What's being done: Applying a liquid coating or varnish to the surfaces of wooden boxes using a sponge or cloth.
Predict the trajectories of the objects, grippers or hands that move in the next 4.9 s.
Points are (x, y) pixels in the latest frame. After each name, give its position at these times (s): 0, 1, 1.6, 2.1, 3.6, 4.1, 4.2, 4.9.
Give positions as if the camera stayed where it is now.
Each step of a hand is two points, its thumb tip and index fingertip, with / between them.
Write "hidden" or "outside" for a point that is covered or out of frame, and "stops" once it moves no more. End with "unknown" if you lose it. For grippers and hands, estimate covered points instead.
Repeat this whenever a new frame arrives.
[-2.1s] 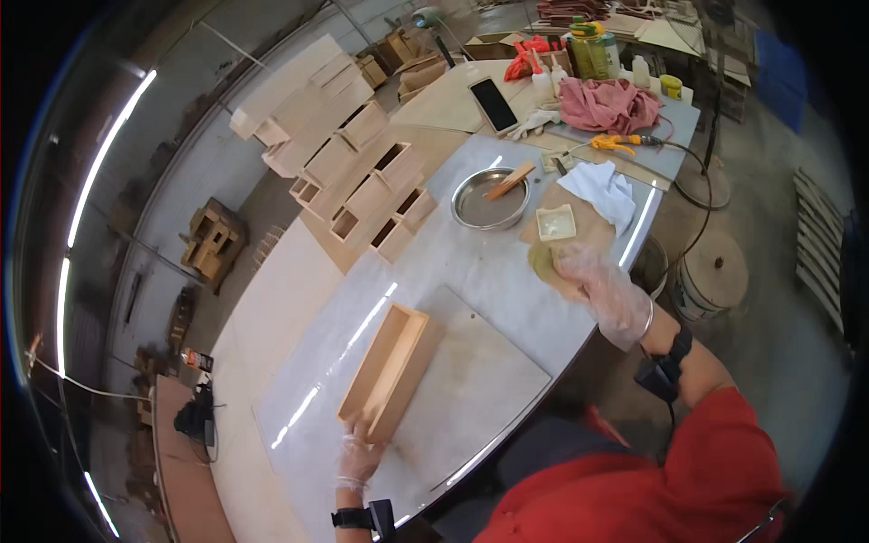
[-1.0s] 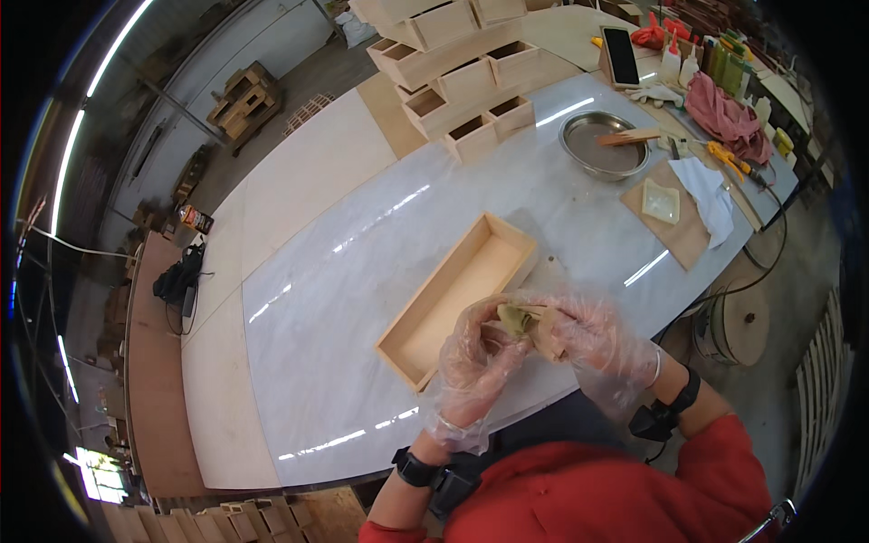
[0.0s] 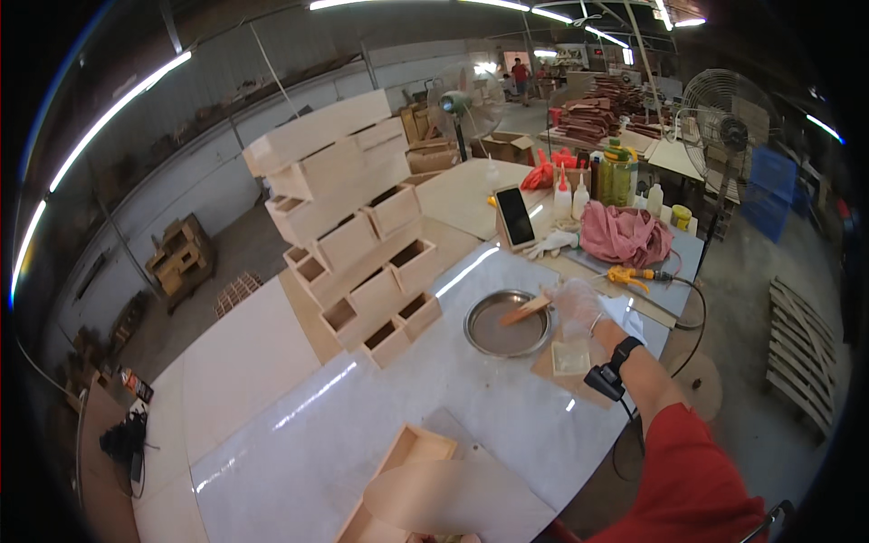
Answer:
green-stained wiping cloth: (444, 541) (451, 522) (452, 530) (452, 536) (463, 541) (460, 530) (461, 536) outside
wooden-handled brush: (527, 310) (516, 311) (514, 333) (535, 329) (537, 315) stops
left hand: (457, 534)/(455, 523) (460, 521)/(457, 513) (459, 523)/(457, 515) (456, 536)/(452, 527) (455, 542)/(440, 536) (456, 529)/(446, 530) (450, 534)/(444, 533) outside/(428, 540)
right hand: (551, 298)/(559, 293) (529, 313)/(530, 308) (529, 319)/(532, 313) (548, 327)/(553, 323) (575, 299)/(580, 293) outside/(462, 526) outside/(462, 529) (468, 531)/(465, 530)

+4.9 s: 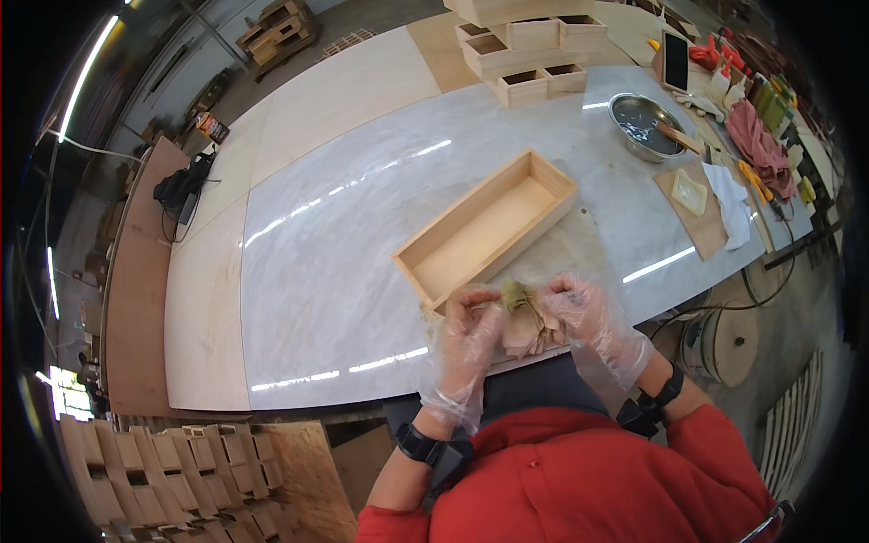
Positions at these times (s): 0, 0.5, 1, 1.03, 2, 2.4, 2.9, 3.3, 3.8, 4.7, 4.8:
green-stained wiping cloth: (524, 318) (530, 311) (524, 316) (524, 318) (542, 326) (526, 343) (524, 338) (515, 341) (510, 338) (490, 321) (496, 312)
left hand: (502, 306)/(496, 295) (519, 323)/(517, 298) (509, 318)/(513, 298) (509, 320)/(512, 298) (507, 336)/(509, 321) (496, 345)/(507, 323) (502, 348)/(509, 326) (500, 342)/(500, 310) (500, 339)/(503, 315) (499, 320)/(489, 323) (497, 324)/(486, 326)
right hand: (543, 301)/(536, 301) (548, 294)/(538, 305) (544, 296)/(534, 310) (544, 296)/(533, 310) (581, 304)/(569, 288) (553, 312)/(546, 305) (555, 302)/(546, 297) (521, 318)/(514, 323) (521, 319)/(514, 304) (509, 336)/(510, 312) (517, 324)/(514, 303)

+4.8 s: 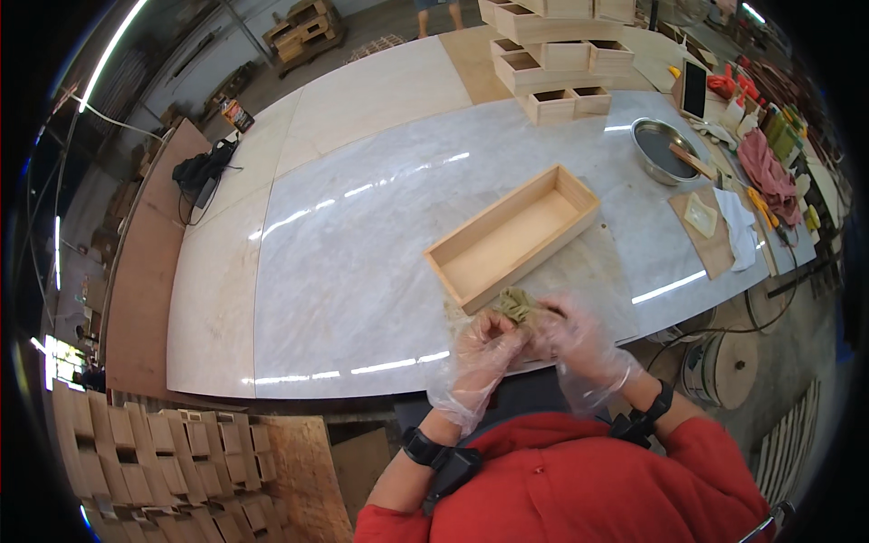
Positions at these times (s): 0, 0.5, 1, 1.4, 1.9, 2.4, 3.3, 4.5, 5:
long open wooden box: (513, 236) (513, 236) (513, 236) (513, 236) (515, 234) (528, 236) (515, 271) (523, 258) (525, 258)
green-stained wiping cloth: (517, 314) (514, 319) (523, 334) (534, 329) (563, 290) (679, 189) (668, 163) (602, 199) (592, 193)
left hand: (518, 325)/(507, 326) (516, 327)/(505, 326) (521, 328)/(512, 332) (523, 339)/(526, 328) (443, 324)/(446, 280) (460, 300)/(456, 281) (422, 302)/(434, 305) (495, 336)/(461, 300) (499, 333)/(467, 297)
right hand: (538, 326)/(535, 306) (534, 328)/(533, 309) (530, 337)/(533, 312) (535, 335)/(519, 325) (587, 291)/(563, 281) (683, 198)/(673, 182) (675, 168)/(672, 161) (610, 220)/(611, 188) (594, 212)/(587, 193)

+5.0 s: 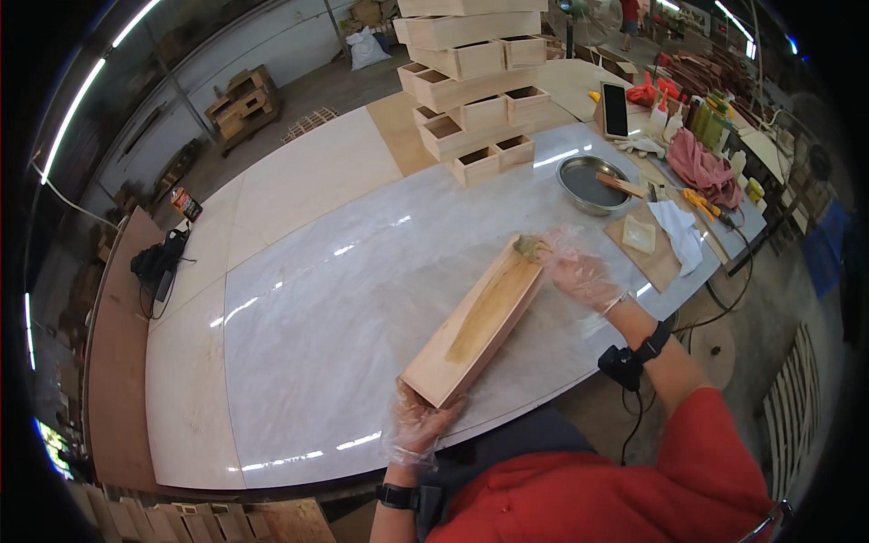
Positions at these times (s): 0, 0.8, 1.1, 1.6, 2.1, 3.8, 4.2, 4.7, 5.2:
green-stained wiping cloth: (527, 247) (530, 240) (492, 329) (539, 241) (536, 214) (492, 307) (489, 326) (480, 345) (515, 262)
left hand: (463, 397)/(427, 369) (467, 398)/(429, 368) (464, 401)/(428, 372) (463, 400)/(427, 368) (464, 401)/(428, 374) (477, 391)/(439, 355) stops
right hand: (532, 265)/(522, 248) (538, 262)/(530, 252) (521, 341)/(501, 321) (548, 271)/(531, 254) (543, 223)/(536, 208) (506, 329)/(486, 316) (508, 349)/(480, 341) (515, 356)/(481, 348) (537, 271)/(512, 259)

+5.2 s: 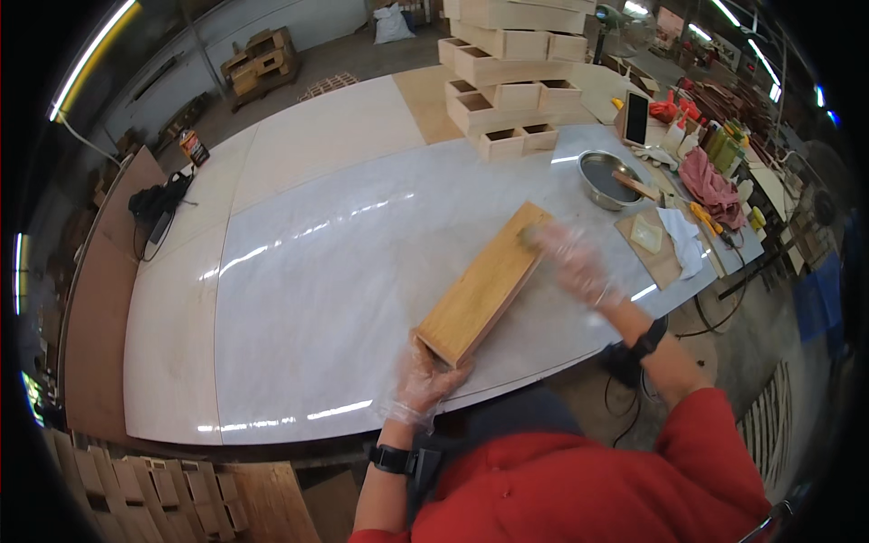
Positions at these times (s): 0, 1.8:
long open wooden box: (485, 284) (450, 287)
green-stained wiping cloth: (531, 236) (516, 210)
left hand: (471, 361)/(438, 323) (433, 371)/(390, 319)
right hand: (551, 248)/(529, 233) (540, 222)/(525, 203)

